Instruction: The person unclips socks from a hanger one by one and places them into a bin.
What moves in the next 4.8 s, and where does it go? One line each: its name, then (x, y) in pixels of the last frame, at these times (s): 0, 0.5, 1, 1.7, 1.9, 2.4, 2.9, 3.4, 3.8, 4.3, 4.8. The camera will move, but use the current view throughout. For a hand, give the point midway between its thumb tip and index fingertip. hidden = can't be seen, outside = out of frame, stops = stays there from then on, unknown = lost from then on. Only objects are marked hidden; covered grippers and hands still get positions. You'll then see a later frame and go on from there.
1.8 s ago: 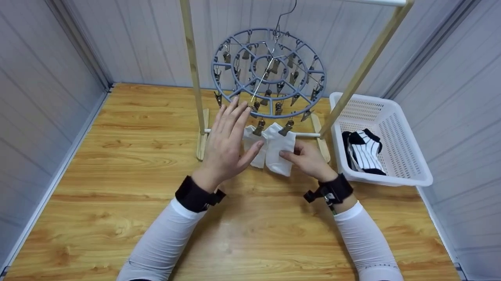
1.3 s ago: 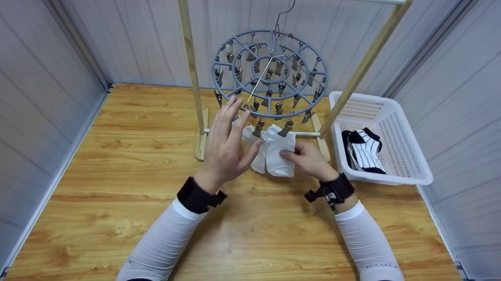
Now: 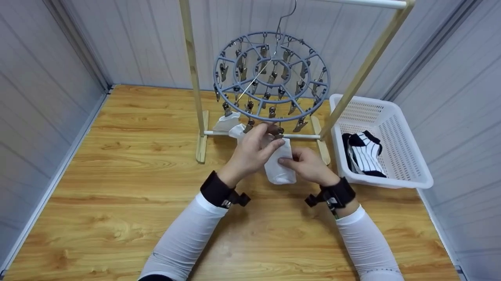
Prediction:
white ankle sock: (279, 163) (279, 164) (278, 165) (278, 165) (277, 164) (278, 166) (292, 169) (298, 165) stops
left hand: (279, 134) (280, 133) (278, 135) (277, 133) (276, 131) (273, 130) (273, 129) (273, 130) (271, 130) (245, 111) (249, 115)
right hand: (276, 158) (275, 160) (273, 160) (273, 161) (273, 162) (276, 165) (289, 167) (295, 161) (296, 160) stops

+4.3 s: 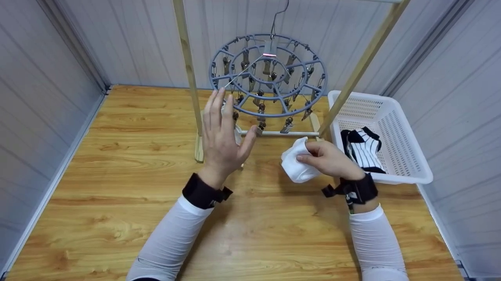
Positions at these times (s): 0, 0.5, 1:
left hand: (241, 109) (245, 113) (252, 118)
right hand: (295, 157) (298, 157) (305, 155)

